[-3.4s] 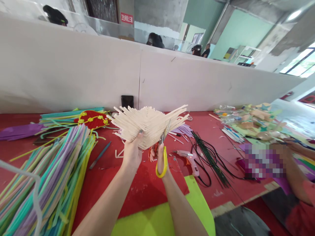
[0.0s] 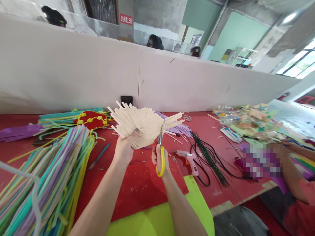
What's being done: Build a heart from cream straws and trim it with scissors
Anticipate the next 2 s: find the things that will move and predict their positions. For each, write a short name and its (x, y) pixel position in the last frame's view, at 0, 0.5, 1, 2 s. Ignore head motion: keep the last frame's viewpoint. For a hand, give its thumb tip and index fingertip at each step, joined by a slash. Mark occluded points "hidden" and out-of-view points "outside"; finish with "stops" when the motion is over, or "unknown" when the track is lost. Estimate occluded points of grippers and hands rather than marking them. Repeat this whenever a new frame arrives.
left hand: (141, 130)/(136, 126) (133, 129)/(130, 125) stops

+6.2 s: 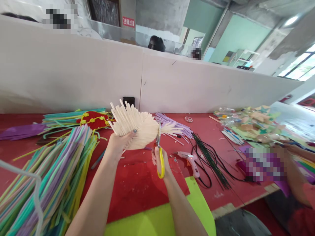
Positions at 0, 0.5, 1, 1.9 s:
cream woven straw heart: (137, 128) (134, 128) (136, 129) (131, 159)
yellow-handled scissors: hidden hidden (161, 153) (161, 171)
left hand: (136, 131)/(132, 128) (135, 131)/(130, 127) (136, 132)/(131, 129) (130, 162)/(127, 158)

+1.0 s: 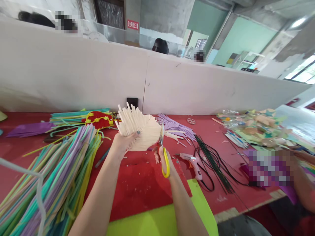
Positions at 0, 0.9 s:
cream woven straw heart: (139, 130) (134, 158)
yellow-handled scissors: (163, 153) (163, 172)
left hand: (140, 132)/(135, 129) (133, 161)/(130, 158)
right hand: (153, 137)/(147, 144) (155, 165)/(161, 174)

